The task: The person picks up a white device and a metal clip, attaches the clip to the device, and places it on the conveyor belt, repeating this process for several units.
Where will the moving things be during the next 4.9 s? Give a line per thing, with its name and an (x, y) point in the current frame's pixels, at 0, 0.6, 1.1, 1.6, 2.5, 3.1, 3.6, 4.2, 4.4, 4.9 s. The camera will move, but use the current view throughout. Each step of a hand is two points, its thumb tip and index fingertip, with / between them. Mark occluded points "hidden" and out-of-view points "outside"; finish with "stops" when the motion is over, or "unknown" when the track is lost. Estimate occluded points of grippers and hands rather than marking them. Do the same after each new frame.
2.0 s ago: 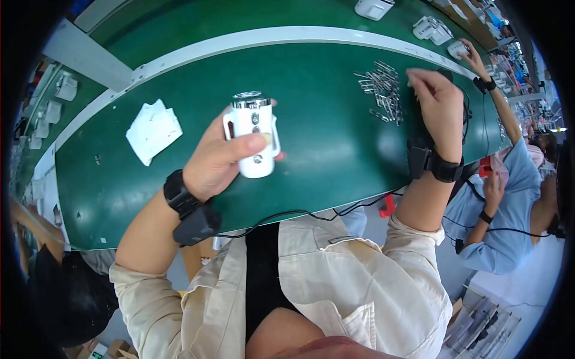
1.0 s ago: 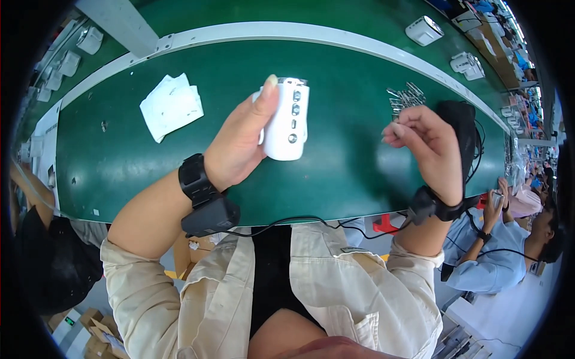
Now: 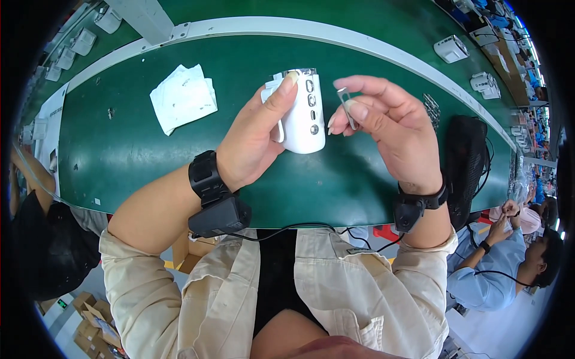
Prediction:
white device with chrome top: (299, 111) (306, 124) (311, 126) (310, 141) (338, 283) (346, 256) (328, 264) (339, 260) (339, 258) (340, 246)
small metal clip: (347, 108) (325, 124) (327, 119) (325, 129) (344, 286) (350, 245) (332, 250) hidden hidden hidden
left hand: (286, 73)/(316, 87) (292, 84)/(327, 95) (309, 96)/(334, 108) (329, 148)/(335, 125) (342, 296)/(357, 274) (341, 241)/(351, 250) (328, 242)/(334, 264) (336, 233)/(340, 263) (336, 233)/(340, 261) (327, 218)/(334, 246)
right hand: (359, 103)/(340, 89) (345, 107)/(333, 101) (338, 107)/(334, 95) (328, 121)/(322, 90) (347, 302)/(343, 283) (341, 266)/(354, 249) (323, 273)/(336, 254) (332, 267)/(350, 247) (333, 266)/(351, 245) (333, 260)/(356, 231)

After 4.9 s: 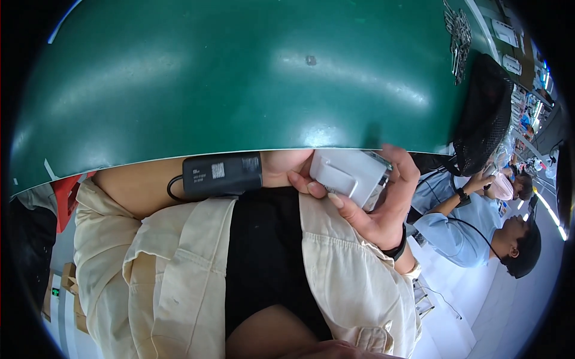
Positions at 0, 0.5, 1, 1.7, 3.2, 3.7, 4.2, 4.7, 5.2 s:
white device with chrome top: (351, 176) (339, 165) (337, 166) (337, 169) (395, 238) (496, 355) hidden hidden hidden
small metal clip: hidden hidden hidden hidden (408, 260) (474, 324) hidden hidden hidden
left hand: (329, 119)/(339, 174) (358, 109)/(369, 157) (350, 112)/(362, 159) (312, 113)/(329, 158) (385, 271)/(406, 209) (461, 350)/(551, 246) unknown
right hand: (334, 198)/(383, 150) (319, 172)/(373, 132) (320, 173)/(365, 136) (327, 168)/(354, 154) (400, 270)/(422, 238) (461, 301)/(535, 293) unknown

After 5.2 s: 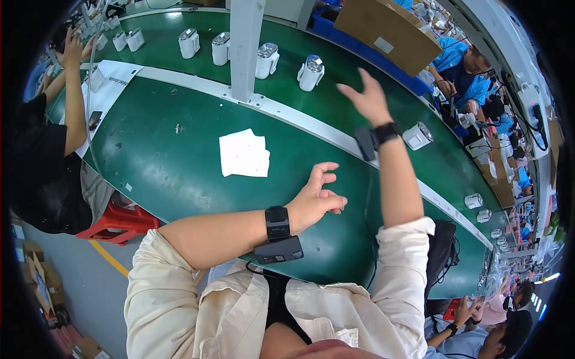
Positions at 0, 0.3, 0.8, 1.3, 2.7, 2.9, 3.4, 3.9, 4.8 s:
white device with chrome top: (311, 74) (316, 76) (368, 211) (356, 193) (341, 195) (341, 194) (352, 198) (351, 200) (400, 142)
left hand: (346, 202)/(339, 169) (339, 187)/(320, 153) (368, 239)/(375, 170) (342, 194)/(360, 167) (331, 198)/(341, 171) (331, 196)/(340, 169) (350, 214)/(352, 182) (350, 213)/(356, 180) (337, 189)/(317, 141)
right hand: (347, 91)/(366, 70) (306, 82)/(325, 62) (372, 244)/(358, 193) (378, 203)/(387, 202) (356, 198)/(361, 189) (352, 202)/(357, 191) (363, 198)/(351, 176) (365, 199)/(354, 187) (366, 83)/(376, 80)

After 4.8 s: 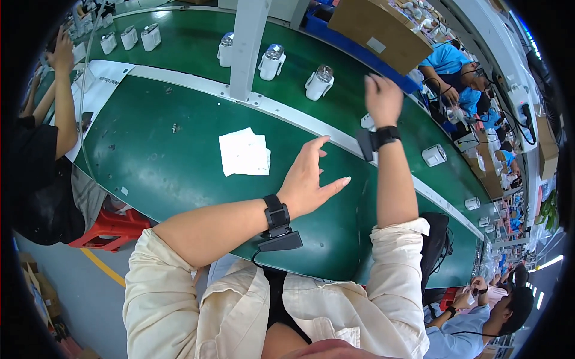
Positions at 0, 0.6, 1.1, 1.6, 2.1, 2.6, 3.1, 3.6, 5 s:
white device with chrome top: (319, 83) (343, 164) (354, 190) (348, 185) (347, 186) (348, 191) (346, 187) (342, 183) (351, 192)
left hand: (346, 182)/(326, 136) (355, 185)/(333, 138) (363, 208)/(368, 173) (358, 194)/(363, 166) (353, 193)/(359, 166) (347, 193)/(361, 172) (353, 194)/(362, 170) (359, 203)/(354, 170) (367, 199)/(372, 175)
right hand: (368, 81)/(377, 78) (356, 184)/(350, 140) (387, 200)/(391, 197) (385, 190)/(385, 193) (382, 199)/(387, 187) (380, 205)/(384, 192) (379, 200)/(382, 188) (376, 203)/(381, 185) (389, 194)/(392, 194)

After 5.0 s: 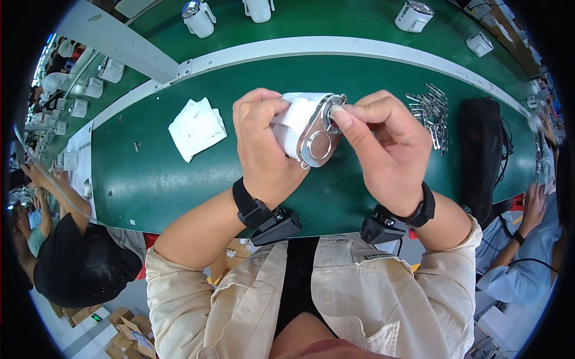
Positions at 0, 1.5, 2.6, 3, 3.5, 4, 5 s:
white device with chrome top: (308, 127) (320, 128) (323, 127) (328, 138) (318, 142) (301, 168) (302, 129)
left hand: (325, 132)/(285, 101) (323, 129)/(292, 98) (334, 136)/(297, 95) (338, 140)/(303, 107) (337, 146)/(290, 112) (330, 171)/(288, 128) (321, 158)/(266, 94)
right hand: (337, 119)/(346, 115) (348, 107)/(331, 81) (350, 98)/(312, 82) (351, 124)/(309, 92) (356, 145)/(303, 84) (307, 213)/(297, 101) (325, 91)/(296, 77)

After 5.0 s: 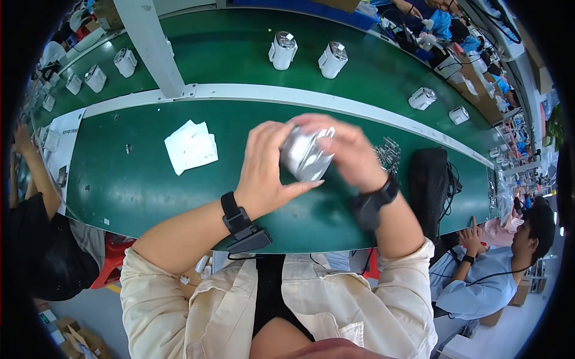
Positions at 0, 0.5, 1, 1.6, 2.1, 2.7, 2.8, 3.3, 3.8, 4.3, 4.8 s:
white device with chrome top: (307, 153) (375, 77) stops
white device with chrome top: (332, 60) (332, 60) (319, 82) (308, 169) (317, 150) (299, 148) (299, 149) (314, 157) stops
left hand: (312, 176)/(292, 126) (301, 158)/(270, 104) (298, 169)/(255, 104) (312, 186)/(298, 122) (314, 167)/(296, 107) (303, 163)/(282, 105) (301, 165)/(282, 105) (314, 173)/(301, 117) stops
right hand: (326, 131)/(307, 119) (373, 46)/(381, 44) (324, 101)/(322, 63) (332, 180)/(331, 161) (335, 147)/(340, 149) (318, 145)/(318, 141) (319, 143)/(311, 137) (332, 149)/(312, 142) (332, 149)/(314, 140) (337, 163)/(328, 145) (332, 165)/(332, 155)

